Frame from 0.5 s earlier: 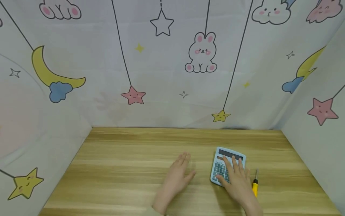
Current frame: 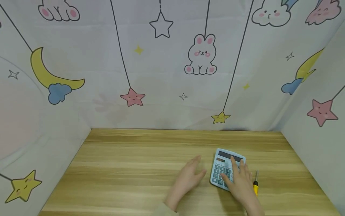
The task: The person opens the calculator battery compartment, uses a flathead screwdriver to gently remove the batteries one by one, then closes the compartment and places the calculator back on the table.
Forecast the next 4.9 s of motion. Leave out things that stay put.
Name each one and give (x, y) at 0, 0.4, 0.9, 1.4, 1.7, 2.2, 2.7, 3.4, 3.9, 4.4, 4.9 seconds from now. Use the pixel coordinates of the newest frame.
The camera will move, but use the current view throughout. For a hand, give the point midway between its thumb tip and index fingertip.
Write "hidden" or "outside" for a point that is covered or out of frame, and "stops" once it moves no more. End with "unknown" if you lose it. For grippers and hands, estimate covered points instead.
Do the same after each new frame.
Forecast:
left hand: (199, 161) (202, 161) (206, 161) (210, 162) (212, 166) (212, 162) (210, 162) (209, 165) (208, 163) (208, 162) (208, 159)
right hand: (223, 164) (226, 164) (230, 164) (232, 166) (234, 165) (235, 165) (235, 165) (236, 166) (236, 166) (237, 165) (238, 163)

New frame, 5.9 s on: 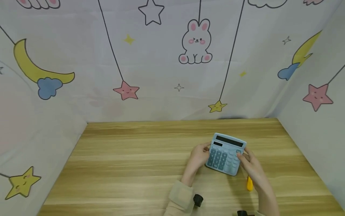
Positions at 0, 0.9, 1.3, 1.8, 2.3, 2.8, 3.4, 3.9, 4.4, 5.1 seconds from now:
light blue calculator: (226, 154) (229, 153) (231, 152) (230, 151) (230, 150) (231, 150) (229, 155) (228, 158) (227, 159) (226, 162)
left hand: (206, 147) (207, 146) (208, 147) (211, 147) (215, 145) (214, 140) (214, 144) (214, 150) (213, 151) (211, 155)
right hand: (237, 148) (244, 147) (245, 147) (244, 146) (243, 144) (241, 146) (232, 150) (231, 153) (231, 155) (228, 159)

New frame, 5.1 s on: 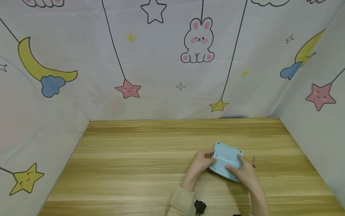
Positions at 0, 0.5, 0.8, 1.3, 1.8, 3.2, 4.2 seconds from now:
right hand: (229, 159) (228, 160) (228, 160) (228, 161) (226, 161) (221, 164) (222, 164)

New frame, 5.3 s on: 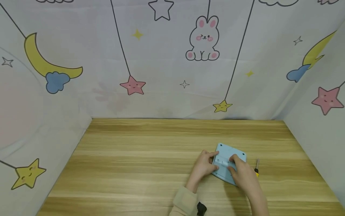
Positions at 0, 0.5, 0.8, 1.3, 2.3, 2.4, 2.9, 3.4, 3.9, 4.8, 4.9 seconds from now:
light blue battery cover: (228, 165) (229, 163) (228, 164) (228, 165) (227, 171) (227, 171) (227, 173) (228, 177) (229, 183) (228, 190) (227, 191)
right hand: (225, 163) (226, 159) (225, 159) (224, 161) (224, 168) (224, 168) (224, 171) (224, 174) (225, 177) (225, 185) (225, 185)

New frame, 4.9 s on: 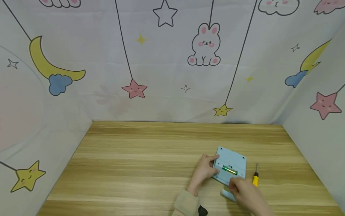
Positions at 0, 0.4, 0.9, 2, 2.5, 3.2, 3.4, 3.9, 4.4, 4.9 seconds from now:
yellow-handled screwdriver: (256, 179) (256, 179) (256, 179) (256, 179) (256, 179) (256, 179) (247, 181) (247, 181) (247, 181) (245, 179)
right hand: (226, 189) (226, 190) (226, 188) (225, 187) (233, 181) (248, 182) (247, 182) stops

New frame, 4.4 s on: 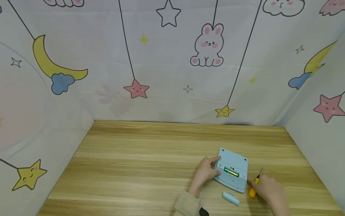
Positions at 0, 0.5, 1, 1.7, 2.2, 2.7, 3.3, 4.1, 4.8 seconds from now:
yellow-handled screwdriver: (257, 182) (255, 181) (256, 178) (251, 184) (251, 184) (252, 180) (248, 174) (246, 178) (255, 182)
right hand: (249, 184) (250, 185) (251, 182) (248, 186) (248, 186) (250, 187) (247, 179) (243, 178) (250, 181)

